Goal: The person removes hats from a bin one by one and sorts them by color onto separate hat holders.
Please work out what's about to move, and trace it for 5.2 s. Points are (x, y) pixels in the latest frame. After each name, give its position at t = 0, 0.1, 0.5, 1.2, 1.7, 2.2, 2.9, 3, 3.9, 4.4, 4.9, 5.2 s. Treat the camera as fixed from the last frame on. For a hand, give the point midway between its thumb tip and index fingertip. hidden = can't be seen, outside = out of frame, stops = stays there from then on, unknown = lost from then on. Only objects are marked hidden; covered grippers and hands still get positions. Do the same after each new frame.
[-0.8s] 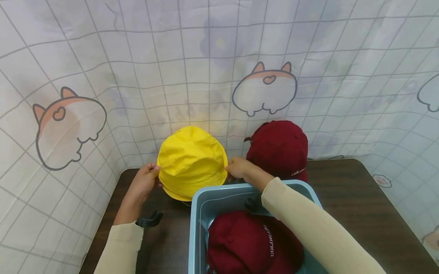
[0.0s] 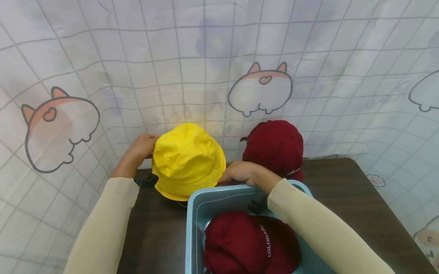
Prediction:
dark red baseball cap: (246, 243) (246, 243) (246, 243) (246, 243) (246, 243) (246, 243) (246, 245) (246, 245) (239, 244) (245, 236) (257, 206) (273, 169)
left hand: (166, 141) (166, 143) (164, 149) (159, 147) (150, 159) (188, 205) (197, 214) stops
right hand: (217, 181) (217, 181) (220, 183) (221, 182) (234, 165) (231, 211) (224, 246) (224, 246) (239, 241) (255, 218) (278, 183) (300, 144)

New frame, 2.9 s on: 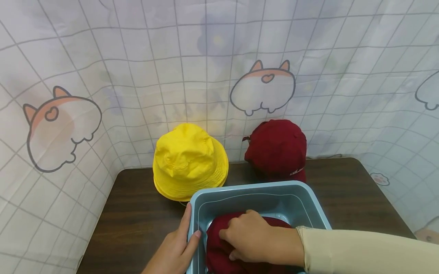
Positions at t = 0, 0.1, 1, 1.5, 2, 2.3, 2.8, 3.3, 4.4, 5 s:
dark red baseball cap: (248, 245) (248, 245) (241, 245) (248, 237) (260, 205) (276, 168) (295, 122) (283, 123) (282, 146) (282, 147)
right hand: (226, 246) (227, 246) (241, 241) (257, 218) (281, 182) (304, 143) (318, 93) (297, 93) (291, 129) (294, 133)

